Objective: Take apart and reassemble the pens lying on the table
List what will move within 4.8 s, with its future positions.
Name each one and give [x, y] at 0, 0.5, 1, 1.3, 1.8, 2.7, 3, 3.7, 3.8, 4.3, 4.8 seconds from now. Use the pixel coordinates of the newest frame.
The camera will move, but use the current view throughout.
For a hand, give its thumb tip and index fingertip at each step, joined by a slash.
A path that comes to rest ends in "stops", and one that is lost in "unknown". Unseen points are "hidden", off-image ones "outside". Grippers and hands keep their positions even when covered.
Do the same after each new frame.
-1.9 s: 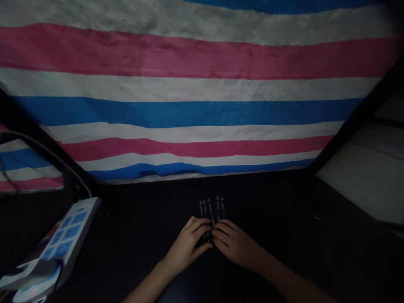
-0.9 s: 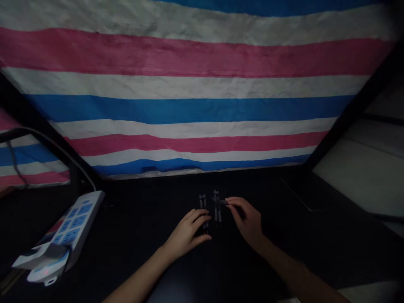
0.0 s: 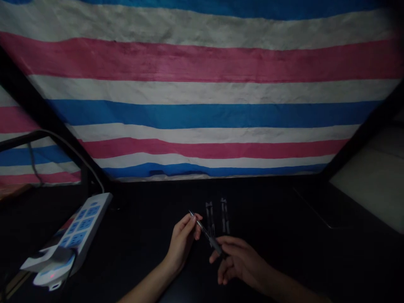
clear pen with grey grip: [206, 233] [211, 246] [208, 244] [208, 243] [208, 244] [207, 244] [203, 240] [208, 248] stops
left hand: [197, 215]/[202, 218] [205, 222]/[209, 232] [202, 221]/[207, 230] [202, 220]/[207, 229] [201, 221]/[206, 229] [202, 220]/[205, 231] [190, 211]/[195, 219] [202, 227]/[203, 238] [202, 227]/[205, 238] [198, 224]/[202, 232] [199, 225]/[203, 233]
right hand: [221, 245]/[213, 246] [219, 278]/[221, 278] [217, 259]/[215, 273] [217, 263]/[214, 275] [217, 262]/[215, 273] [221, 299]/[226, 283] [222, 301]/[228, 283] [221, 291]/[224, 280] [219, 287]/[222, 281] [217, 266]/[219, 277] [217, 259]/[218, 281]

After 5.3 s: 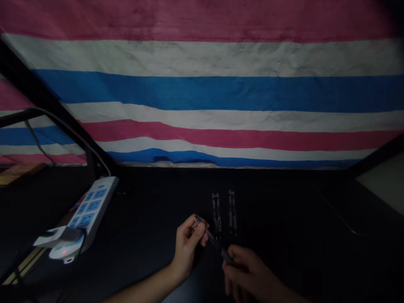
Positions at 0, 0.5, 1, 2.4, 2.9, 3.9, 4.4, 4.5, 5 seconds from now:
clear pen with grey grip: [215, 242] [216, 240] [216, 241] [217, 242] [214, 236] [211, 229] [211, 228] [210, 228] [210, 221]
left hand: [205, 222]/[208, 229] [204, 223]/[210, 229] [205, 225]/[212, 232] [210, 229]/[216, 231] [215, 227]/[210, 205] [212, 218]/[204, 200] [211, 217]/[203, 198] [211, 217]/[203, 198] [211, 211]/[205, 196]
right hand: [222, 259]/[225, 272] [226, 252]/[226, 271] [230, 248]/[229, 284] [228, 253]/[228, 286] [229, 245]/[223, 259] [228, 246]/[224, 260] [227, 247]/[223, 261] stops

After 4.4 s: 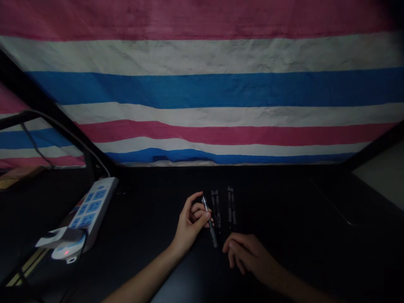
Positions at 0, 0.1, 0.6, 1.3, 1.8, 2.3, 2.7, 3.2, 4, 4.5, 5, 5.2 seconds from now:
clear pen with grey grip: [210, 223] [210, 223] [210, 216] [210, 212] [215, 205] [214, 202] [213, 206] stops
clear pen with grey grip: [230, 209] [230, 209] [230, 209] [230, 209] [230, 204] [229, 203] [228, 205] [240, 224] [216, 233] stops
left hand: [210, 213]/[203, 195] [210, 213]/[202, 195] [210, 206]/[204, 193] [215, 226]/[214, 203] [223, 232]/[228, 221] [223, 229]/[226, 214] [208, 215]/[214, 209] [211, 221]/[214, 241] [207, 213]/[213, 224] stops
right hand: [227, 241]/[224, 255] [227, 241]/[224, 255] [226, 244]/[223, 256] [232, 237]/[229, 244] [237, 233]/[226, 221] [233, 227]/[226, 222] [232, 227]/[228, 229] [251, 241]/[251, 241] [221, 249]/[220, 271] [221, 251]/[224, 267] [223, 248]/[225, 254] [225, 241]/[222, 255]

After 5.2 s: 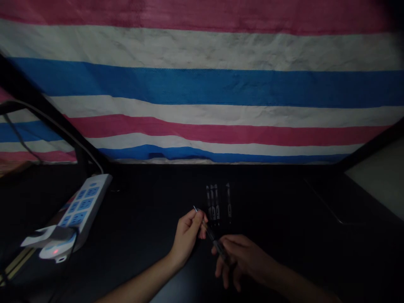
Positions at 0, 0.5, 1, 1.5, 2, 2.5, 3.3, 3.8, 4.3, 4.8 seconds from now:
clear pen with grey grip: [210, 233] [210, 234] [210, 233] [206, 231] [202, 226] [210, 235] [211, 233] stops
left hand: [203, 210]/[208, 222] [203, 209]/[207, 221] [202, 209]/[207, 220] [198, 205]/[203, 217] [189, 198]/[196, 209] [204, 212]/[205, 223] [205, 214]/[205, 224] [202, 211]/[204, 221] stops
right hand: [220, 240]/[217, 254] [218, 247]/[216, 252] [220, 250]/[219, 251] [221, 272]/[223, 263] [223, 275]/[223, 263] [222, 266]/[226, 256] [220, 254]/[228, 247] [218, 251]/[224, 250] [221, 243]/[222, 252] [219, 250]/[226, 257]

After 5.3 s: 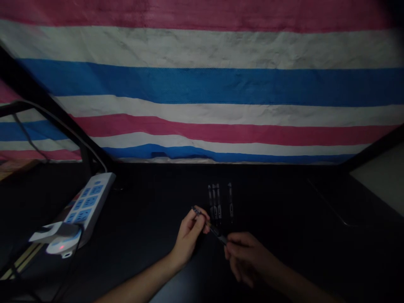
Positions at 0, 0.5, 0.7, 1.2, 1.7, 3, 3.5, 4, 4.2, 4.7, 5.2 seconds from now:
clear pen with grey grip: [211, 227] [207, 220] [210, 224] [208, 221] [209, 222] [207, 218] [206, 215] [213, 224] [213, 222] [214, 227] [210, 224]
left hand: [205, 216]/[209, 220] [208, 212]/[200, 192] [210, 213]/[203, 197] [209, 211]/[202, 194] [210, 212]/[203, 194] [207, 208]/[200, 192] [205, 206]/[195, 194] [212, 213]/[208, 203] [212, 214]/[209, 210] [213, 219]/[211, 214] [209, 213]/[203, 195]
right hand: [223, 242]/[225, 257] [225, 234]/[221, 243] [224, 234]/[221, 243] [224, 236]/[222, 244] [224, 236]/[222, 244] [224, 236]/[221, 244] [224, 238]/[222, 245] [224, 234]/[217, 250] [222, 238]/[223, 254] [223, 242]/[225, 260] [227, 232]/[218, 243]

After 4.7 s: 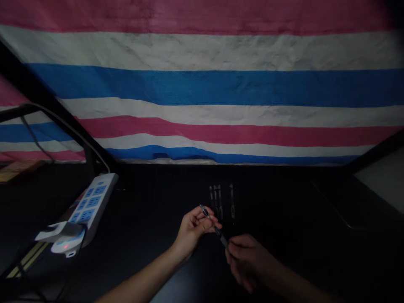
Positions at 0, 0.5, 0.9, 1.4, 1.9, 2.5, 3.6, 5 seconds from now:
clear pen with grey grip: [216, 228] [212, 225] [209, 223] [206, 217] [209, 205] stops
clear pen with grey grip: [232, 205] [232, 205] [232, 205] [232, 205] [232, 205] [232, 201] [218, 231] [216, 234]
left hand: [215, 220]/[213, 214] [211, 213]/[205, 196] [209, 212]/[203, 194] [207, 207]/[200, 192] [205, 199]/[201, 182] [209, 216]/[211, 210] [205, 226]/[215, 247] [200, 227]/[205, 252]
right hand: [224, 243]/[227, 261] [228, 233]/[220, 243] [228, 232]/[221, 240] [227, 234]/[222, 242] [227, 232]/[222, 241] [241, 225]/[226, 218] [243, 227]/[241, 229] [241, 233]/[239, 243]

